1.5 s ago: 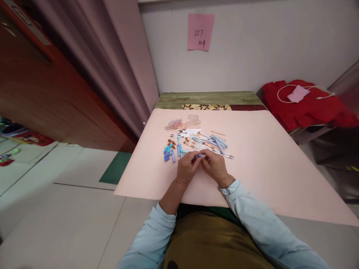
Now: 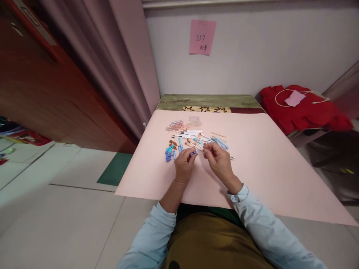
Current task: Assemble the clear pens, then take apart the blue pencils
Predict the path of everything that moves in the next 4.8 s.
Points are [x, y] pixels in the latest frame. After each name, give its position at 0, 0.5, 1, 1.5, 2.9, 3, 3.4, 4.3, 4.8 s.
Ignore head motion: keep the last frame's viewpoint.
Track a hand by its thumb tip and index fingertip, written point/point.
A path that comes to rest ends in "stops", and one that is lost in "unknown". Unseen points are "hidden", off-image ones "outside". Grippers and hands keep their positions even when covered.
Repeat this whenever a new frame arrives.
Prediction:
white and orange pencil inner tube: hidden hidden hidden hidden hidden hidden [192, 143] [199, 146] [200, 146]
left hand: [197, 154]/[196, 151] [197, 154]/[197, 152] [197, 155]/[198, 154] [197, 155]/[199, 155] [186, 147]/[187, 142] [185, 145]/[187, 142] [188, 144]/[189, 145] [194, 147]/[195, 147] [193, 144]/[194, 144]
right hand: [206, 150]/[203, 149] [204, 153]/[201, 154] [202, 154]/[199, 155] [200, 154]/[198, 157] [203, 153]/[200, 150] [203, 153]/[200, 150] [204, 152]/[201, 149] [208, 147]/[206, 145] [207, 148]/[205, 146]

